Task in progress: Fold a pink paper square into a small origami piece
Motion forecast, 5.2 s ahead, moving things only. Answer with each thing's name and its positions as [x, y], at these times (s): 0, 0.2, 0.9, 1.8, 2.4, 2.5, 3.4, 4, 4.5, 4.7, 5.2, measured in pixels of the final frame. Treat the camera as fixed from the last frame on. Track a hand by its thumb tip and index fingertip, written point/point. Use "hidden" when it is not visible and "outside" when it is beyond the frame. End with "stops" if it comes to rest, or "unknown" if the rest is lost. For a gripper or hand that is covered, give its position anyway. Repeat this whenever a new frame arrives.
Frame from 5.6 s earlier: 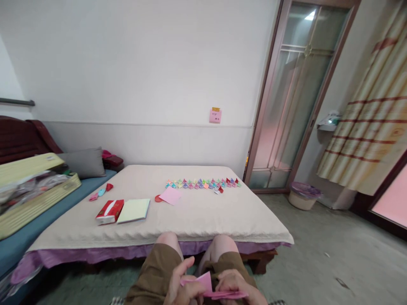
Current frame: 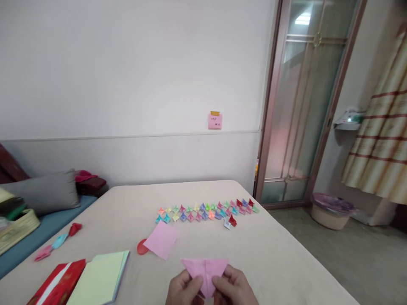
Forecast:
folded pink origami paper: [206, 273] [199, 231] [193, 231] [201, 240] [199, 235] stops
left hand: [203, 264]/[206, 271] [199, 230]/[199, 236] [191, 233]/[192, 238] [196, 236]/[196, 234] [192, 234]/[189, 228] [192, 234]/[189, 228] [193, 234]/[193, 233] [194, 234]/[193, 231] [196, 237]/[195, 234] stops
right hand: [208, 265]/[210, 270] [203, 230]/[207, 239] [210, 228]/[213, 228] [207, 241]/[209, 234] [207, 239]/[208, 236] [206, 238]/[208, 236] [210, 235]/[211, 232] [204, 238]/[205, 244] [206, 242]/[210, 248] [206, 241]/[210, 246] [205, 241]/[209, 234]

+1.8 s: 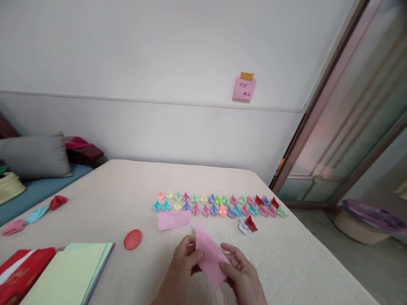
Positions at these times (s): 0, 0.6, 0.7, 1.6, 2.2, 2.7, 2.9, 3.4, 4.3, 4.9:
folded pink origami paper: [210, 257] [208, 247] [208, 246] [206, 243] [208, 244] [210, 246] [211, 245] [210, 246] [214, 246] [216, 248]
left hand: [204, 251]/[204, 246] [197, 246]/[193, 233] [197, 244]/[193, 233] [199, 246]/[199, 244] [201, 249]/[200, 243] [204, 252]/[202, 247] [203, 251]/[202, 247] [203, 251]/[201, 247] [212, 260]/[216, 262] [213, 262]/[217, 264]
right hand: [220, 260]/[221, 246] [220, 258]/[221, 249] [220, 257]/[221, 249] [226, 251]/[225, 244] [217, 257]/[216, 265] [218, 260]/[223, 270] [218, 260]/[224, 267] [217, 261]/[223, 248] [223, 254]/[227, 246] [223, 254]/[228, 247]

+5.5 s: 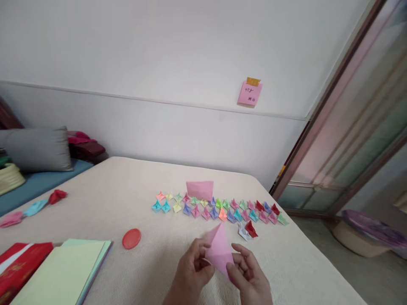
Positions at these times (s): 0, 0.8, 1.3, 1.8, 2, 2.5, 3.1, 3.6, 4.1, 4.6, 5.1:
folded pink origami paper: [219, 252] [214, 245] [211, 242] [212, 244] [213, 244] [214, 245] [216, 246] [211, 244] stops
left hand: [213, 268]/[210, 248] [216, 266]/[212, 261] [211, 258]/[209, 268] [213, 256]/[202, 247] [213, 255]/[200, 245] [211, 256]/[200, 244] [210, 257]/[200, 244] [204, 252]/[194, 240] [205, 253]/[196, 241] stops
right hand: [230, 259]/[234, 246] [220, 266]/[219, 267] [220, 261]/[220, 273] [221, 261]/[228, 269] [221, 261]/[228, 269] [221, 259]/[228, 268] [221, 257]/[230, 257] [219, 263]/[227, 249] [222, 260]/[227, 251] stops

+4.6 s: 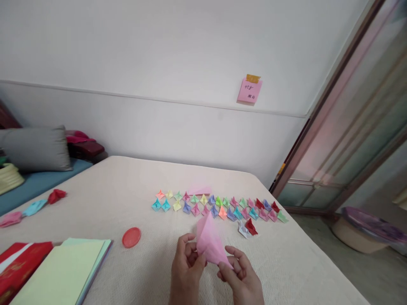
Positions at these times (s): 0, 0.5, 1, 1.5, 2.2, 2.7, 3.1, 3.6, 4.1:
left hand: [206, 249]/[195, 238] [207, 251]/[196, 238] [207, 250]/[197, 237] [211, 254]/[210, 261] [209, 257]/[205, 269] [208, 258]/[205, 269] [208, 256]/[203, 266] [209, 254]/[207, 257] [211, 254]/[213, 255]
right hand: [221, 257]/[225, 249] [221, 257]/[226, 250] [221, 257]/[225, 250] [220, 260]/[222, 252] [219, 260]/[223, 275] [218, 259]/[225, 275] [217, 258]/[229, 257] [219, 259]/[229, 261] [221, 258]/[220, 263]

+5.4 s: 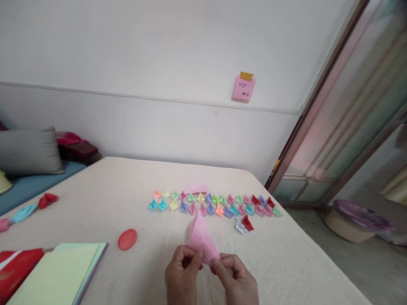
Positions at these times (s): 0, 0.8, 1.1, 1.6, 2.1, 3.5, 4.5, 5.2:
left hand: [202, 248]/[199, 262] [201, 249]/[197, 259] [205, 256]/[198, 239] [202, 255]/[200, 236] [211, 256]/[209, 266] [207, 258]/[198, 254] [206, 252]/[191, 241] [200, 249]/[190, 236]
right hand: [213, 256]/[218, 269] [218, 256]/[227, 252] [223, 253]/[231, 249] [222, 258]/[228, 245] [222, 255]/[224, 266] [219, 255]/[229, 264] [219, 254]/[227, 254] [217, 265]/[219, 272]

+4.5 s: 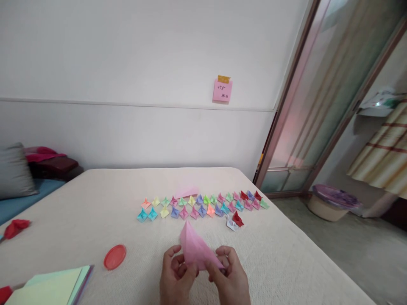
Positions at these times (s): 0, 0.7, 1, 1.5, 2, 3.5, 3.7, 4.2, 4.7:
folded pink origami paper: [197, 249] [193, 251] [198, 253] [198, 254] [204, 260] [202, 264] [200, 264] [204, 267] [202, 267]
left hand: [195, 257]/[181, 248] [189, 255]/[179, 243] [193, 256]/[192, 248] [194, 257]/[192, 245] [192, 253]/[199, 260] [194, 256]/[197, 257] [190, 253]/[194, 257] [194, 258]/[192, 267] [195, 261]/[190, 266]
right hand: [208, 256]/[217, 256] [206, 268]/[208, 275] [205, 265]/[209, 275] [206, 265]/[209, 273] [208, 263]/[210, 270] [210, 258]/[207, 259] [209, 258]/[205, 257] [209, 256]/[211, 260] [208, 257]/[210, 260]

